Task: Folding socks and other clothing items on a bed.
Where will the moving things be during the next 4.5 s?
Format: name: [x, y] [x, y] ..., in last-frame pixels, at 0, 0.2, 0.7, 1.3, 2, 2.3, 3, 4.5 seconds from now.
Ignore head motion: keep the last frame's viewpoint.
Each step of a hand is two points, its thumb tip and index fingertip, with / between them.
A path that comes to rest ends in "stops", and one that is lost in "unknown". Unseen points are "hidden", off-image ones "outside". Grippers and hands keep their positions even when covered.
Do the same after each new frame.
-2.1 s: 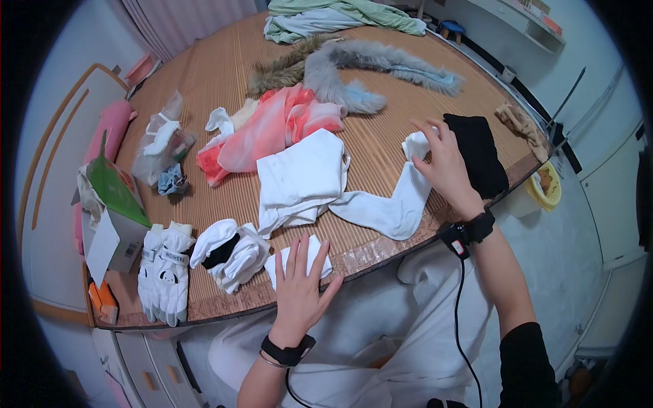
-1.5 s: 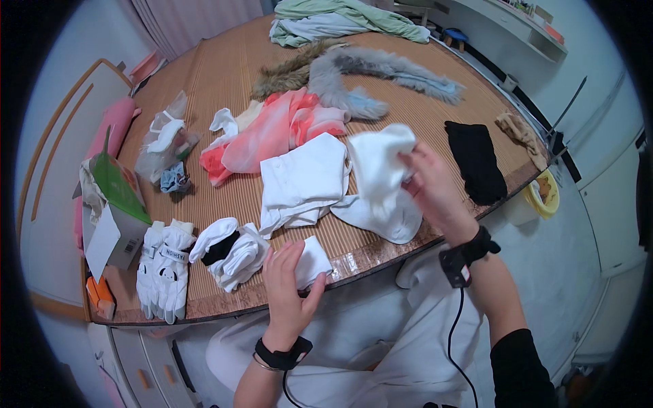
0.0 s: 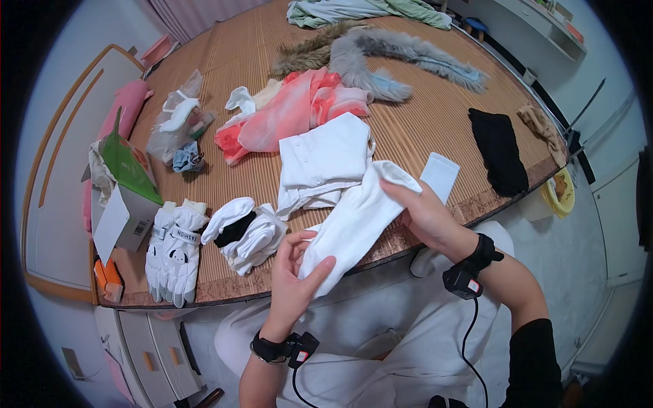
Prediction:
long white sock: [357, 224] [359, 216] [354, 215] [352, 213] [396, 191] [389, 202] stops
long white sock: [240, 100] [240, 100] [240, 100] [240, 100] [240, 100] [240, 100] [240, 100] [264, 138]
pink and red sheer scarf: [290, 114] [290, 114] [290, 114] [290, 114] [290, 114] [290, 114] [290, 114] [313, 110]
left hand: [332, 258]/[316, 239] [329, 256]/[319, 235] [317, 253]/[315, 248] [287, 244]/[283, 244] [331, 258]/[321, 242] [330, 256]/[321, 241] [344, 285]/[340, 276] [343, 261]/[340, 257]
right hand: [385, 184]/[370, 178] [400, 165]/[382, 167] [405, 166]/[394, 158] [402, 162]/[394, 160] [434, 137]/[430, 131] [434, 136]/[442, 112] [242, 137]/[240, 112] [296, 157]/[289, 148]

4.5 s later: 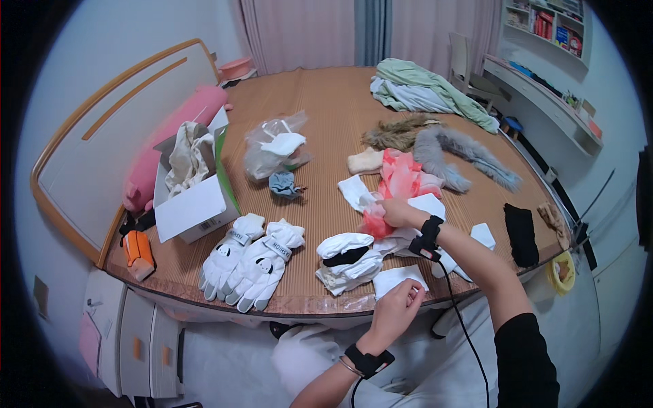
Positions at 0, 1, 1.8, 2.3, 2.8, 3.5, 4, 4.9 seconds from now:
long white sock: [357, 194] [392, 155] [472, 260] [469, 241] [466, 237] [472, 238] stops
bundle of white and black socks: [346, 255] [346, 255] [346, 255] [346, 255] [346, 255] [337, 231] [333, 232] [367, 240]
left hand: [423, 293]/[419, 290] [418, 279]/[415, 275] [437, 270]/[440, 260] [427, 262]/[429, 251] [392, 253]/[389, 245] [320, 238]/[314, 234] [328, 237]/[300, 222] [361, 254]/[349, 223]
right hand: [382, 216]/[375, 208] [425, 149]/[412, 154] [489, 240]/[479, 243] [503, 211]/[493, 214] [501, 203]/[495, 206] [427, 228]/[426, 220] [433, 230]/[432, 221] [426, 242]/[425, 223]

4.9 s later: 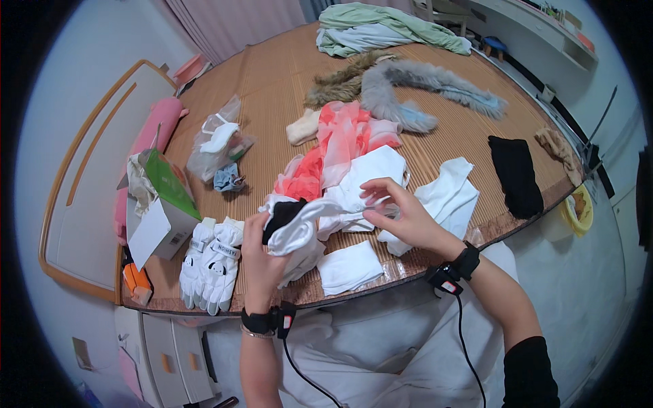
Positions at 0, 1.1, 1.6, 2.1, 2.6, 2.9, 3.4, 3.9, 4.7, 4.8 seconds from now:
bundle of white and black socks: [296, 224] [312, 264] [282, 260] [280, 295] [330, 265] [332, 265] [290, 251] [223, 245] [328, 250] [325, 253]
white ribbed sock: hidden [377, 283] [343, 248] [322, 258] [370, 244] [372, 246] [374, 248] [281, 259] [369, 261] [370, 257]
left hand: [295, 241]/[269, 212] [277, 276]/[291, 245] [246, 263]/[265, 241] [265, 289]/[285, 258] [303, 270]/[314, 254] [303, 270]/[313, 258] [261, 261]/[279, 247] [207, 265]/[222, 241] [304, 257]/[318, 241] [309, 255]/[322, 242]
right hand: [369, 214]/[367, 189] [352, 231]/[329, 250] [360, 249]/[348, 239] [341, 252]/[324, 238] [373, 240]/[374, 241] [370, 242]/[372, 241] [366, 212]/[366, 227] [277, 215]/[283, 230] [365, 250]/[373, 228] [370, 250]/[380, 226]

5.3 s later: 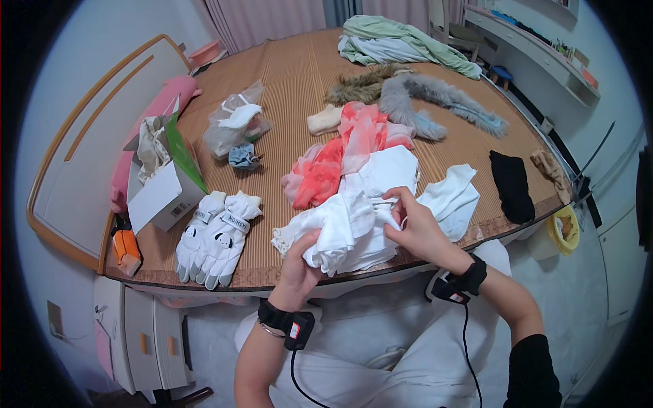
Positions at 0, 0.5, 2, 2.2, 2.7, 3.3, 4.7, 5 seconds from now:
bundle of white and black socks: [340, 228] [328, 224] [327, 221] [318, 218] [312, 214] [308, 215] [313, 218] [314, 218]
white ribbed sock: [380, 231] [354, 244] [365, 237] [368, 211] [375, 225] [373, 248] [385, 251] [381, 250]
left hand: [318, 234]/[328, 221] [303, 234]/[317, 216] [296, 233]/[312, 220] [289, 231]/[305, 216] [275, 225]/[295, 207] stops
right hand: [389, 229]/[388, 201] [360, 248]/[357, 230] [373, 235]/[365, 219] [369, 200]/[366, 194] [373, 213]/[366, 205] [359, 222]/[348, 213] [394, 251]/[387, 244] [386, 244]/[379, 237]

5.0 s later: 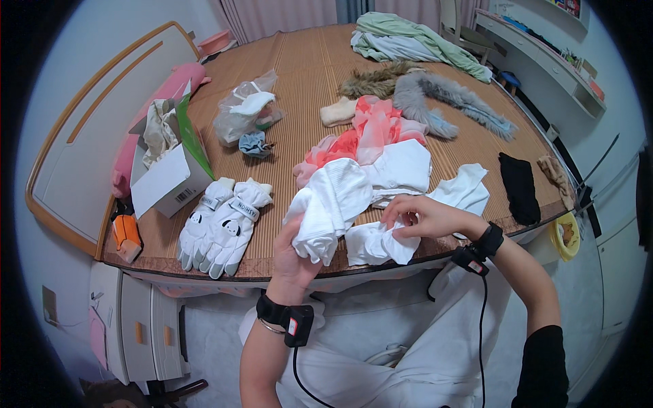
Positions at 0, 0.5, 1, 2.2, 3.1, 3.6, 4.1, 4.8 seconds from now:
bundle of white and black socks: [329, 208] [330, 208] [331, 208] [334, 210] [357, 232] [374, 234] [374, 229] [376, 238]
white ribbed sock: [394, 243] [396, 243] [390, 243] [358, 245] hidden hidden hidden hidden
left hand: [293, 214]/[311, 195] [294, 214]/[312, 195] [295, 214]/[315, 196] [304, 220]/[322, 203] [331, 226]/[337, 213] [372, 235]/[354, 220] [359, 227]/[349, 213] [374, 240]/[363, 223]
right hand: [399, 237]/[392, 230] [399, 242]/[392, 234] [394, 235]/[388, 228] [361, 253]/[359, 232] [397, 213]/[388, 195] [380, 238]/[377, 208] [396, 221]/[396, 205] [392, 224]/[379, 216]

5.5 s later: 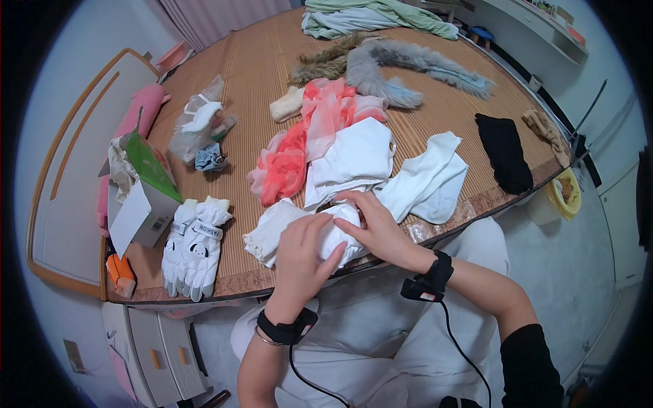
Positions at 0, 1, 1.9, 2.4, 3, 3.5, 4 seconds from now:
long white sock: [418, 176] [418, 176] [418, 176] [417, 180] [420, 176] [407, 181] [396, 189]
bundle of white and black socks: [337, 233] [322, 239] [267, 227] stops
off-white frilly socks: [269, 230] [269, 230] [219, 225] [228, 221] stops
left hand: [338, 247]/[326, 220] [341, 261]/[318, 217] [296, 248]/[249, 206] [390, 240]/[383, 205] [385, 234]/[387, 220] [359, 245]/[366, 234] [359, 263]/[370, 254]
right hand: [342, 223]/[344, 197] [331, 237]/[330, 211] [352, 194]/[346, 170] [456, 159]/[445, 142] [444, 141]/[443, 135] [434, 138]/[427, 124] [427, 133]/[422, 130]

